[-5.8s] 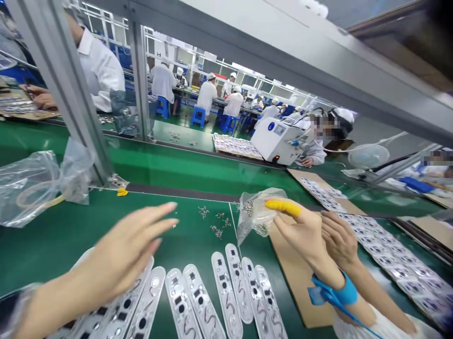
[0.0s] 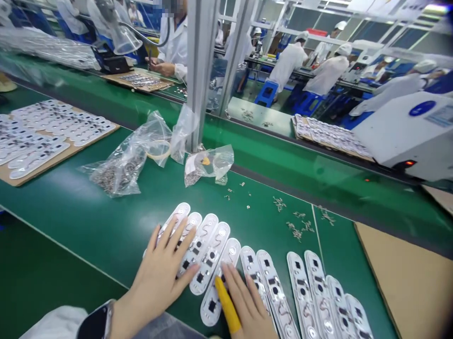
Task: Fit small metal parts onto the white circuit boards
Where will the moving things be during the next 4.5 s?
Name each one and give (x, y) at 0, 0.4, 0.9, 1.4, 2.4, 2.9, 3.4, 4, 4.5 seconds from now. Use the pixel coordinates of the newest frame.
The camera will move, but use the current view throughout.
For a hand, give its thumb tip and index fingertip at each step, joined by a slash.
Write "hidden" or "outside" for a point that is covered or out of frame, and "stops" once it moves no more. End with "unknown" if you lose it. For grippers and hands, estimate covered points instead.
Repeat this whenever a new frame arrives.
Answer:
white oval circuit board: (210, 258) (207, 253) (177, 243) stops
white oval circuit board: (220, 281) (221, 270) (197, 260) (186, 260) stops
white oval circuit board: (255, 285) (260, 296) (230, 302) (243, 307) (245, 280) (236, 284) (236, 284) (238, 277) (233, 270)
white oval circuit board: (275, 294) (278, 294) (250, 291) (231, 266) (218, 259) (206, 258) stops
white oval circuit board: (302, 294) (302, 294) (302, 294) (298, 294) (277, 320) (269, 312) (257, 315) (268, 299) (263, 295)
white oval circuit board: (320, 292) (320, 292) (320, 292) (320, 294) (275, 293) (264, 283) (259, 285) (258, 276) (253, 274)
white oval circuit board: (340, 309) (340, 309) (340, 309) (340, 309) (345, 322) (337, 325) (326, 323) (302, 295) (285, 289)
white oval circuit board: (359, 318) (359, 318) (359, 318) (359, 318) outside outside outside outside (303, 313)
left hand: (198, 261)/(199, 227) (230, 324)/(242, 281) (208, 292)/(229, 263) (249, 326)/(266, 283) (268, 325)/(277, 280) (264, 329)/(288, 310) outside/(330, 334) outside/(281, 288) outside/(266, 280)
right hand: (217, 308)/(213, 271) (244, 323)/(276, 275) (249, 335)/(234, 289) (288, 286)/(300, 259) (336, 335)/(359, 308) outside/(358, 316) outside/(345, 309) outside/(287, 335) (276, 329)/(289, 277)

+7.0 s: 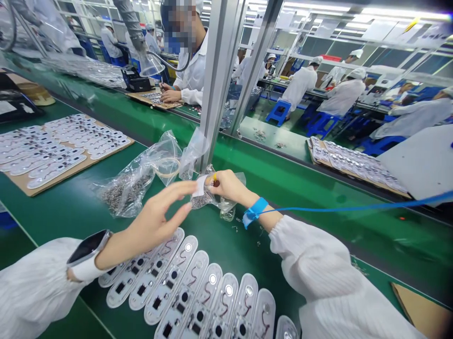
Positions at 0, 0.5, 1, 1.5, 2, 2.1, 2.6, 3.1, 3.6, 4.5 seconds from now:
small clear bag of metal parts: (214, 194) (217, 194) (226, 201) (226, 191) (220, 189) (219, 189) (240, 169) (248, 184) (249, 187) (249, 191)
bunch of small metal parts: hidden hidden (235, 183) (260, 231) (257, 241) stops
right hand: (211, 187)/(208, 189) (218, 178)/(215, 182) (243, 171)/(236, 166) (265, 218)/(259, 216) (239, 192)/(242, 197) (230, 183)/(232, 184) (249, 157)/(247, 151) (255, 172)/(254, 164) (258, 173)/(255, 165) (257, 178)/(253, 170)

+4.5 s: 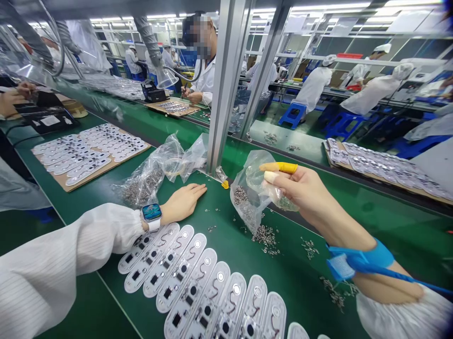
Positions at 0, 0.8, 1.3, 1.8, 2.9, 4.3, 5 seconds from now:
small clear bag of metal parts: (253, 189) (252, 193) (251, 195) (251, 195) (256, 197) (257, 204) (254, 204)
left hand: (204, 202)/(209, 192) (205, 190)/(206, 180) stops
right hand: (261, 176)/(259, 169) (260, 177)/(257, 172) (259, 178)/(256, 172) (257, 181)/(256, 174) (265, 179)/(263, 174) (265, 184)/(259, 179) (263, 184)/(259, 179)

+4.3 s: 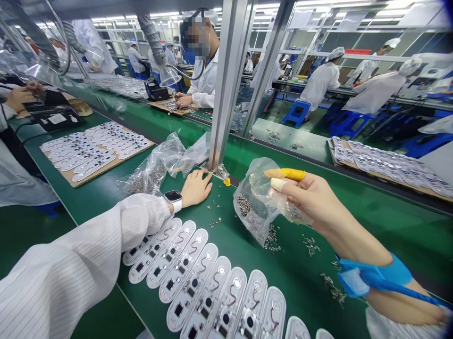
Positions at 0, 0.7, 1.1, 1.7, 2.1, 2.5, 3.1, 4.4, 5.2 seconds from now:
small clear bag of metal parts: (260, 200) (257, 199) (262, 193) (216, 165) (203, 163) stops
bunch of small metal parts: (271, 236) (271, 236) (271, 236) (271, 236) (271, 236) (271, 236) (271, 236) (257, 214) (246, 213)
left hand: (212, 185)/(212, 175) (210, 184)/(210, 175) (192, 170)/(183, 147) (204, 179)/(205, 171) (184, 190)/(180, 168) (216, 216)/(219, 192) (250, 242)/(261, 215) (255, 204)/(260, 203) (199, 203)/(208, 188)
right hand: (268, 180)/(262, 176) (266, 180)/(262, 176) (274, 177)/(272, 170) (225, 146)/(217, 142) (214, 149)/(207, 142) (269, 196)/(265, 189) (282, 250)/(281, 227) (409, 315)/(400, 303) (309, 256)/(304, 241)

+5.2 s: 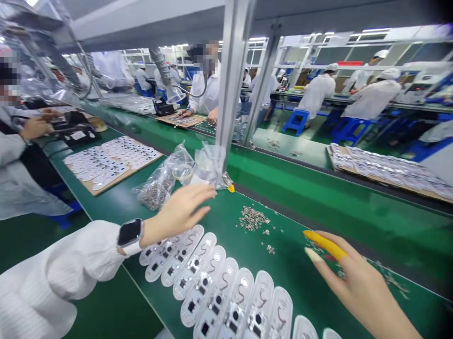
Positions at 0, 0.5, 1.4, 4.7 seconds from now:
large clear bag of metal parts: (164, 181) (165, 161) (159, 171) (198, 187)
left hand: (206, 205)/(214, 192) (157, 149)/(158, 147) (142, 133)/(143, 134) (215, 142)/(217, 145)
right hand: (310, 253)/(306, 240) (188, 135)/(188, 135) (166, 214)/(153, 213) unknown

